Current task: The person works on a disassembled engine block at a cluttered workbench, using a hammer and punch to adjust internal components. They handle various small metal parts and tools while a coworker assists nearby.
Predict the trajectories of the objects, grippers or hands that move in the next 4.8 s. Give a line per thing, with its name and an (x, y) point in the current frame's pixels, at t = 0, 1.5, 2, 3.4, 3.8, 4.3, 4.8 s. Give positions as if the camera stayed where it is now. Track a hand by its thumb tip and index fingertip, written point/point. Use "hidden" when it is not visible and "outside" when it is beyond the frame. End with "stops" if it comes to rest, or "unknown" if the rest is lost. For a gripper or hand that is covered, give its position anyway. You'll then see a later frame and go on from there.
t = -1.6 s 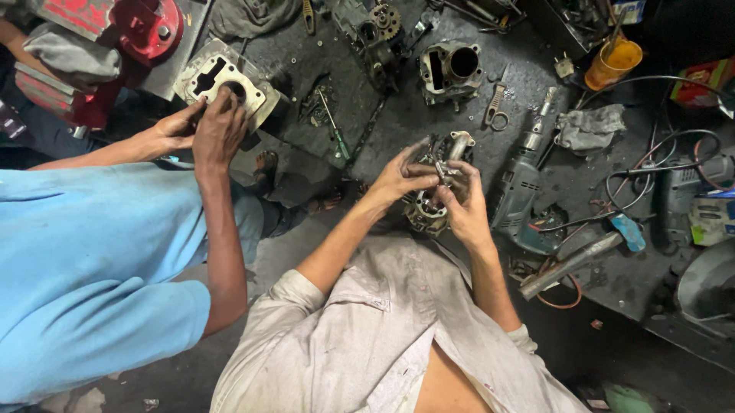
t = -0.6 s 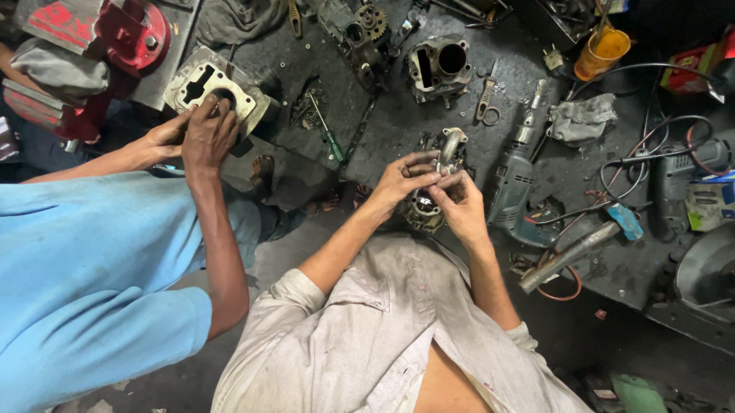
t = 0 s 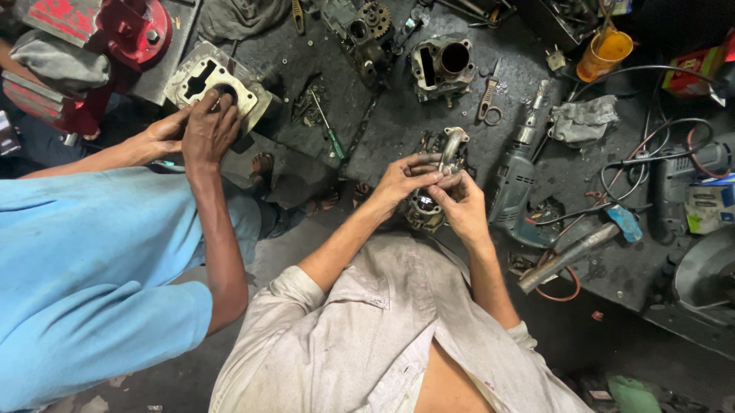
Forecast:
thin metal engine valve: (442, 168) (423, 158) (423, 157) (444, 176) (442, 167) (439, 164) (434, 166)
left hand: (437, 176)/(442, 157) (422, 156)/(427, 144) (422, 159)/(427, 136) (335, 46)/(318, 19) (322, 38)/(284, 17) (193, 30)/(151, 18) (407, 155)/(405, 138)
right hand: (432, 188)/(442, 189) (428, 172)/(427, 168) (428, 175)/(428, 173) (437, 190)/(452, 170) (434, 176)/(444, 159) (431, 177)/(441, 158) (431, 179)/(438, 157)

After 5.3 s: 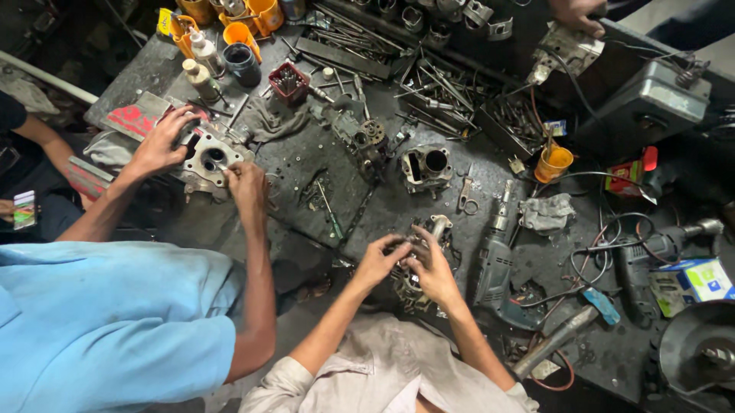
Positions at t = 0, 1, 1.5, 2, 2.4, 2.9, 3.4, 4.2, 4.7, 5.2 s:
thin metal engine valve: (411, 245) (410, 246) (413, 245) (412, 243) (411, 237) (407, 238) (401, 244) (384, 224) (393, 235) (391, 240)
left hand: (406, 246)/(409, 240) (405, 249)/(408, 240) (407, 247)/(416, 239) (407, 241)/(416, 232) (407, 238)/(415, 228) (403, 236)/(414, 232) (402, 244)/(411, 241) (380, 224)/(390, 223) (388, 242)/(400, 231) (393, 242)/(401, 234)
right hand: (409, 261)/(416, 229) (412, 263)/(415, 237) (415, 260)/(418, 246) (415, 257)/(420, 250) (414, 254)/(419, 251) (413, 254)/(413, 250) (415, 256)/(412, 256) (472, 246)/(474, 202) (679, 347)/(649, 190) (442, 248)/(440, 213)

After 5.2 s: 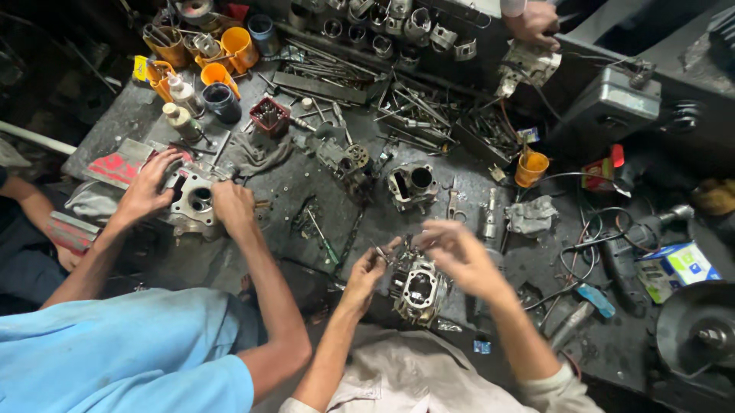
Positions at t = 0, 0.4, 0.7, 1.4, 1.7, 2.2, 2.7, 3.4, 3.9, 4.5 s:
thin metal engine valve: (384, 255) (400, 262) (405, 256) (401, 256) (397, 256) (425, 264) (446, 258) (478, 249) (472, 262) (475, 262)
left hand: (386, 257)/(393, 248) (401, 265)/(409, 257) (402, 260)/(414, 257) (401, 255)/(408, 257) (401, 255)/(413, 253) (413, 253)/(441, 259) (535, 311)/(532, 291) (475, 253)/(473, 243) (461, 260)/(466, 249) (467, 264)/(471, 250)
right hand: (435, 257)/(429, 223) (410, 273)/(408, 269) (414, 277)/(411, 272) (411, 275)/(411, 274) (415, 274)/(414, 276) (429, 278)/(432, 275) (510, 289)/(540, 275) (501, 270)/(495, 273) (495, 275)/(486, 285) (506, 272)/(497, 281)

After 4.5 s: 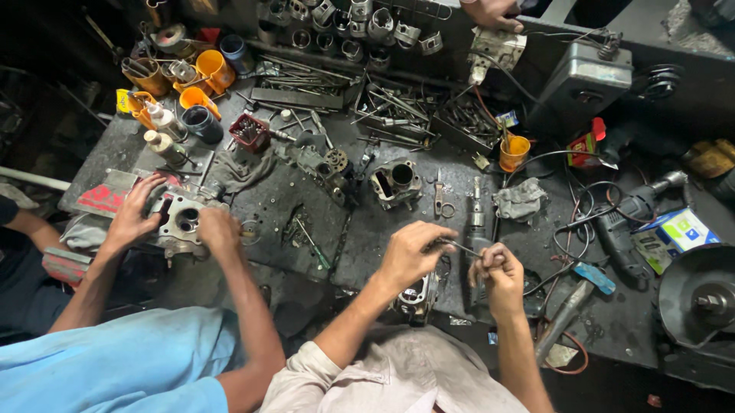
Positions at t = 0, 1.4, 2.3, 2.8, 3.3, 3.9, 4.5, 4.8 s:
thin metal engine valve: (462, 247) (461, 243) (459, 221) (455, 216) (460, 222) hidden hidden hidden
left hand: (452, 250)/(453, 235) (456, 243)/(459, 223) (462, 229)/(458, 195) (455, 222)/(455, 189) (461, 229)/(463, 204) (494, 224)/(504, 204) (505, 229)/(504, 192) (517, 259)/(517, 233)
right hand: (495, 253)/(487, 264) (477, 257)/(470, 259) (462, 236)/(462, 241) (462, 235)/(461, 237) (465, 238)/(464, 242) (478, 220)/(505, 209) (489, 213)/(495, 198) (529, 259)/(537, 249)

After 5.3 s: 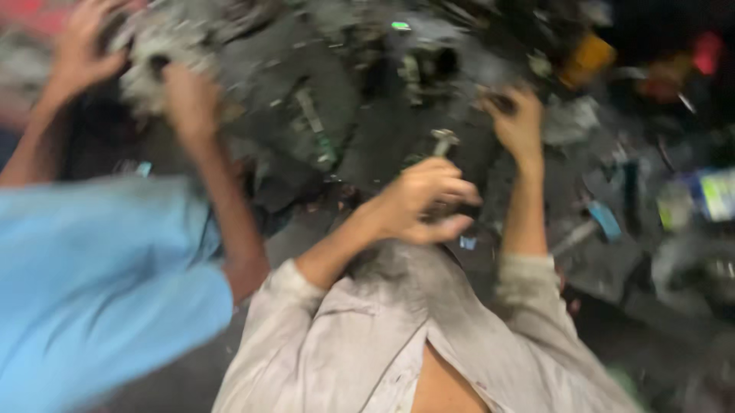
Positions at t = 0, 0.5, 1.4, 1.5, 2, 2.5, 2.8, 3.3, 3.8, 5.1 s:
left hand: (461, 223)/(467, 199) (399, 182)/(408, 163) (433, 170)/(429, 155) (440, 176)/(441, 158) (434, 166)/(437, 152) (417, 171)/(419, 166) (420, 176)/(424, 168) (421, 173)/(427, 165) (425, 174)/(434, 166) (410, 182)/(438, 160)
right hand: (485, 101)/(491, 92) (502, 51)/(509, 40) (446, 160)/(445, 156) (454, 170)/(458, 165) (489, 179)/(497, 177) (473, 192)/(474, 188) (470, 193)/(471, 189) (466, 190)/(465, 186) (462, 186)/(460, 183) (450, 158)/(453, 153)

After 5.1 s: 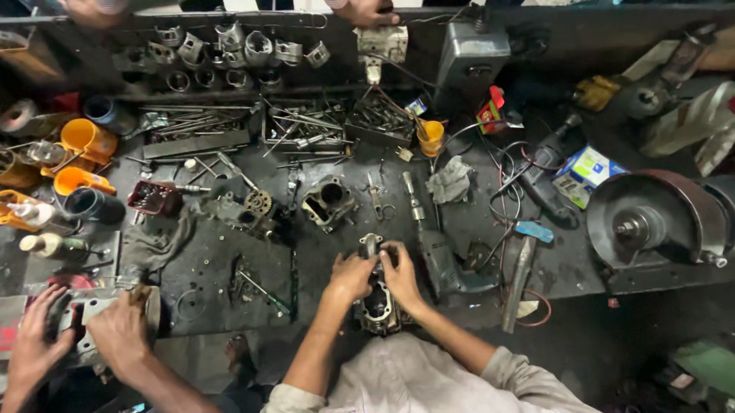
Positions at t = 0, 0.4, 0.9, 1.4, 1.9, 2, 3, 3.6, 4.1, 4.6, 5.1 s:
left hand: (366, 289)/(378, 258) (370, 289)/(379, 260) (372, 281)/(378, 264) (381, 277)/(381, 275) (385, 276)/(385, 269) (381, 283)/(382, 274) (349, 296)/(344, 281) (368, 304)/(354, 305) (366, 296)/(355, 297) (367, 294)/(356, 296) (350, 288)/(343, 284)
right hand: (384, 252)/(385, 246) (385, 249)/(388, 241) (387, 251)/(390, 243) (390, 256)/(391, 246) (388, 257)/(390, 246) (389, 259)/(390, 246) (412, 237)/(412, 233) (369, 280)/(376, 279) (367, 271)/(370, 271) (368, 269)/(372, 268) (385, 252)/(383, 250)

